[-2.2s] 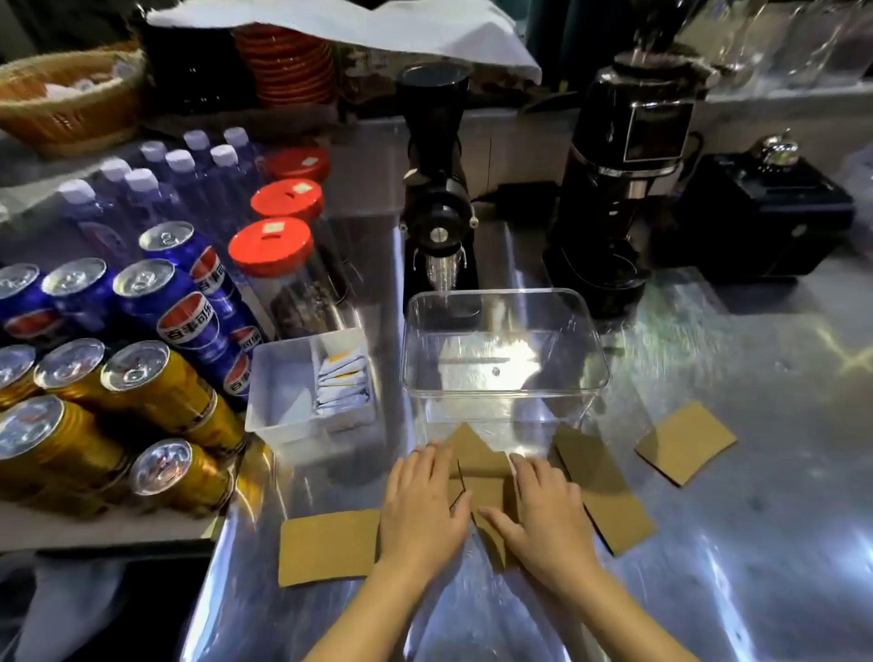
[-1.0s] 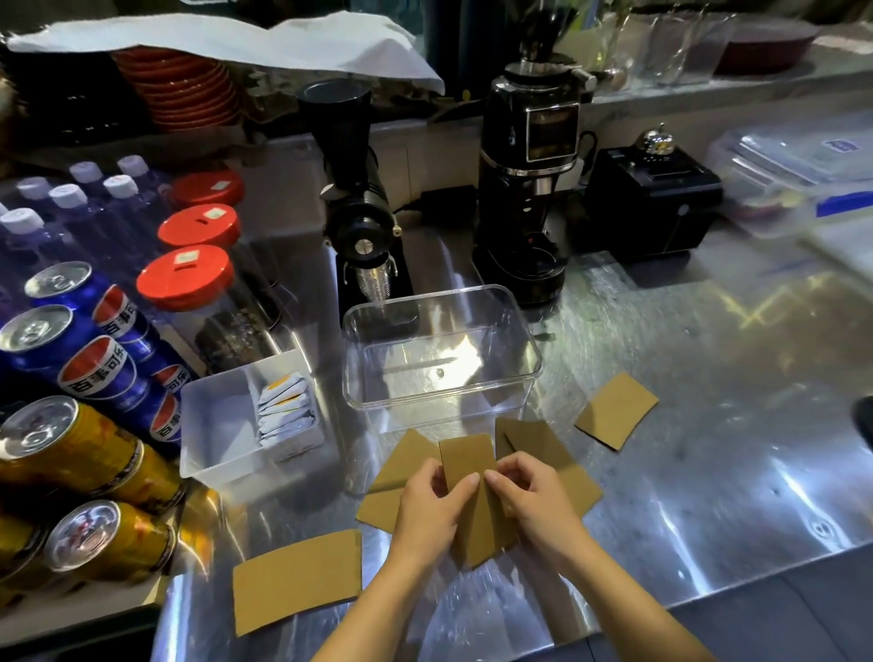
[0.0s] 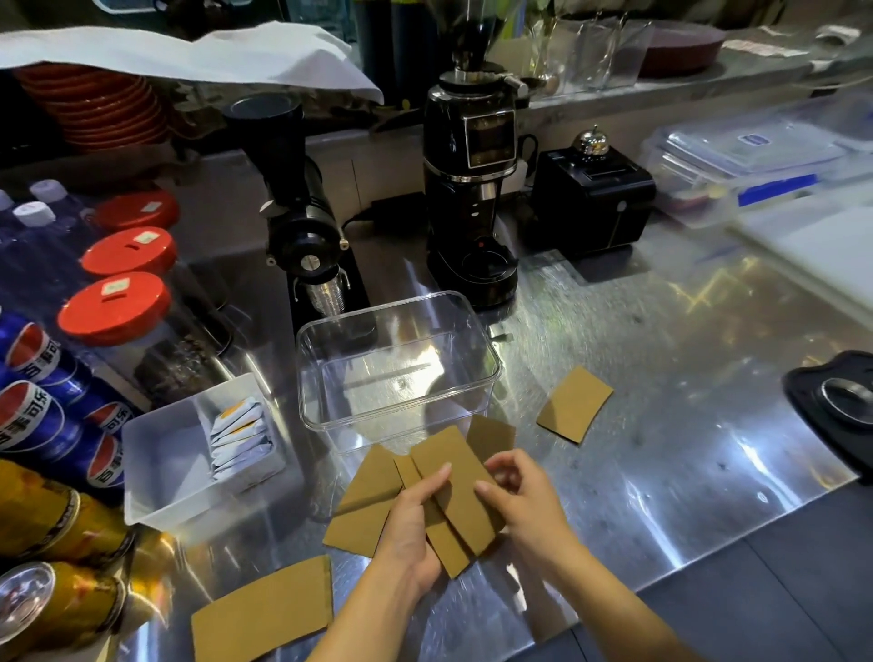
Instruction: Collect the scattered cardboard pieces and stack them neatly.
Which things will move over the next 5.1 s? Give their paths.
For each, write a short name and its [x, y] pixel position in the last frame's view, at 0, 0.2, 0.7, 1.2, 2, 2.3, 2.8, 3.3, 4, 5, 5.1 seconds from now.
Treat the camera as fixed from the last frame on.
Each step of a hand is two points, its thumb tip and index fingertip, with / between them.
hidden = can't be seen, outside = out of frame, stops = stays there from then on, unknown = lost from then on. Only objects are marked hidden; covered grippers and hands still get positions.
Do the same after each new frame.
brown cardboard sleeve stack: [434, 521] [425, 518] [407, 517] [403, 524] [400, 541] [416, 522] [445, 505] [446, 508] [466, 537] [356, 543] [355, 543]
brown cardboard sleeve: [458, 487] [438, 498] [409, 516] [404, 523] hidden hidden hidden hidden hidden hidden hidden
brown cardboard sleeve: [491, 440] [491, 440] [483, 454] [481, 463] [393, 506] [415, 511] [450, 499] [455, 499] hidden hidden hidden
brown cardboard sleeve: [574, 403] [574, 403] [574, 403] [574, 403] [574, 403] [574, 403] [573, 403] [563, 416] [488, 470] hidden hidden
left hand: [461, 470]/[486, 476] [450, 476]/[474, 483] [417, 481]/[405, 449] [412, 480]/[404, 455] [410, 477]/[426, 472] [421, 475]/[405, 444] [444, 443]/[452, 445] [447, 452]/[449, 443] [467, 441]/[482, 453] [338, 488]/[343, 469] [338, 486]/[342, 467]
right hand: [472, 484]/[479, 471] [459, 487]/[459, 482] [455, 476]/[507, 450] [466, 492]/[513, 467] [413, 516]/[419, 491] [468, 485]/[469, 486] [553, 410]/[589, 383] [546, 424]/[588, 383] [496, 434]/[492, 421] [366, 508]/[402, 449] [369, 505]/[402, 449]

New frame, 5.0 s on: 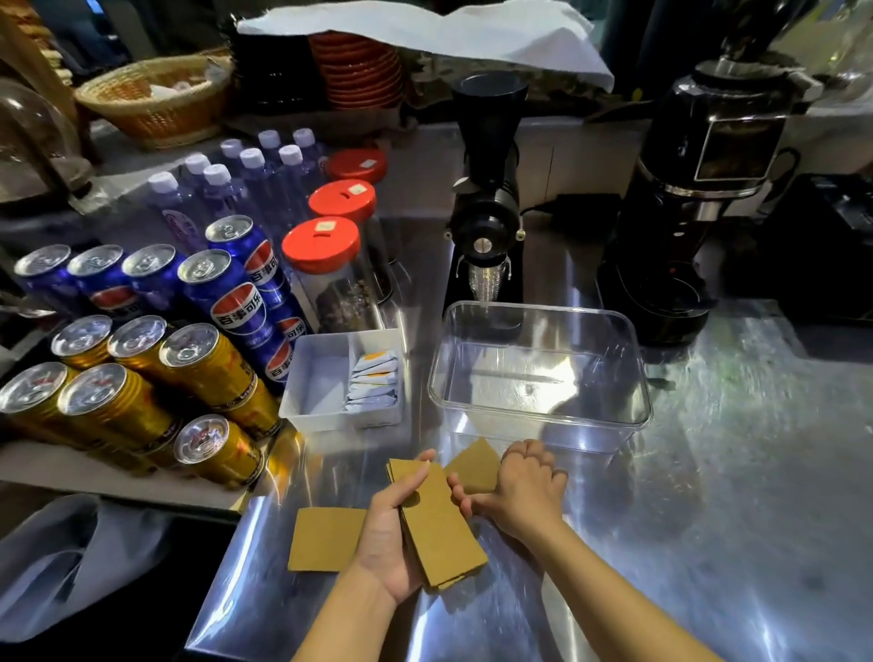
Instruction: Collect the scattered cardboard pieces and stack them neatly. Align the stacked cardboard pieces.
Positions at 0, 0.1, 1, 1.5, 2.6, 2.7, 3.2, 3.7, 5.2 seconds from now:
brown cardboard sleeve stack: [439, 525] [438, 525] [479, 539] [469, 574] [527, 517] [525, 521] [519, 521] [535, 531] [343, 547]
brown cardboard sleeve: [475, 467] [474, 467] [500, 530] hidden hidden hidden hidden hidden hidden
left hand: [440, 468]/[448, 451] [440, 467]/[448, 449] [493, 469]/[528, 505] [522, 574]/[542, 529] [495, 486]/[503, 502] [497, 489]/[503, 507] [491, 521]/[487, 495] [480, 515]/[487, 500] [300, 522]/[289, 509]
right hand: [456, 494]/[507, 455] [459, 492]/[507, 454] [513, 477]/[518, 471] [501, 549]/[493, 522] [567, 488]/[556, 497] [570, 493]/[555, 502] [577, 508]/[562, 520] [566, 551]/[572, 518] [379, 529]/[401, 526]

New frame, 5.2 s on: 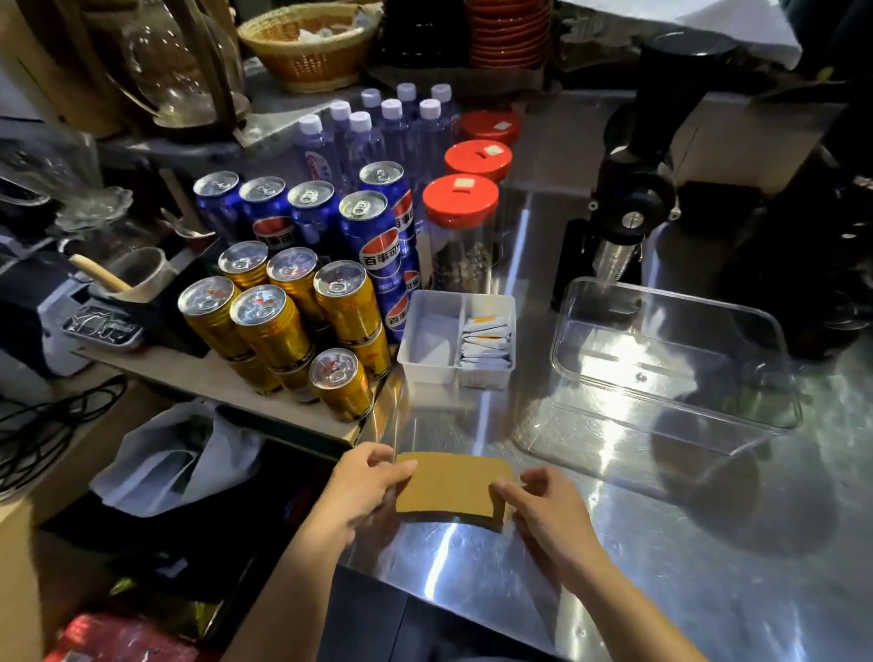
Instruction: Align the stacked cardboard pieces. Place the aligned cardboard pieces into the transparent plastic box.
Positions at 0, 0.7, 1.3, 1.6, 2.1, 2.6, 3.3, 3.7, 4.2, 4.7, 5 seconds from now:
brown cardboard sleeve stack: [453, 491] [558, 459] [621, 479] [620, 482] [618, 485] [610, 483] [621, 487] [618, 486] [692, 341] [658, 335] [642, 340]
left hand: [414, 461]/[398, 448] [531, 483]/[534, 434] [610, 478]/[592, 425] [611, 448]/[607, 435] [598, 443]/[600, 442] [586, 513]/[584, 444] [564, 491]/[577, 457] [569, 488]/[579, 450] [637, 342]/[645, 306] [625, 323]/[617, 330] [611, 327]/[609, 327]
right hand: [493, 481]/[510, 484] [591, 505]/[601, 471] [633, 503]/[662, 457] [661, 465]/[663, 477] [661, 468]/[653, 473] [664, 469]/[654, 475] [636, 532]/[673, 468] [661, 523]/[679, 490] [749, 370]/[782, 343] [702, 352]/[716, 344] [685, 351]/[698, 339]

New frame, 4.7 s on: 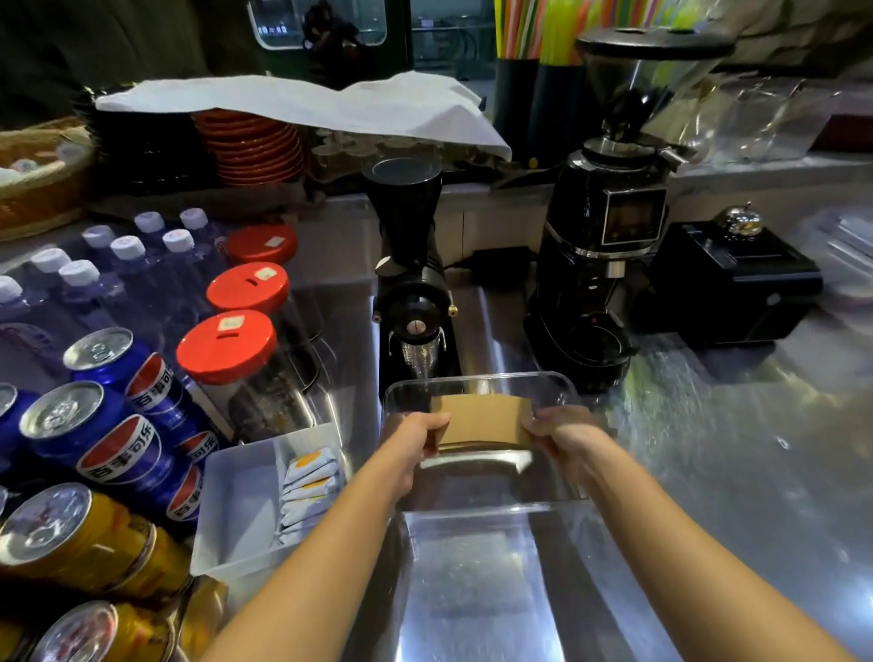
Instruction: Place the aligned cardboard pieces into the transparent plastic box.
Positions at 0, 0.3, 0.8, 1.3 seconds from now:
left hand: [449, 419]/[447, 423] [442, 420]/[441, 420] [455, 422]/[438, 421] [460, 443]/[440, 425]
right hand: [522, 427]/[529, 420] [511, 425]/[516, 414] [504, 412]/[505, 412] [499, 404]/[502, 417]

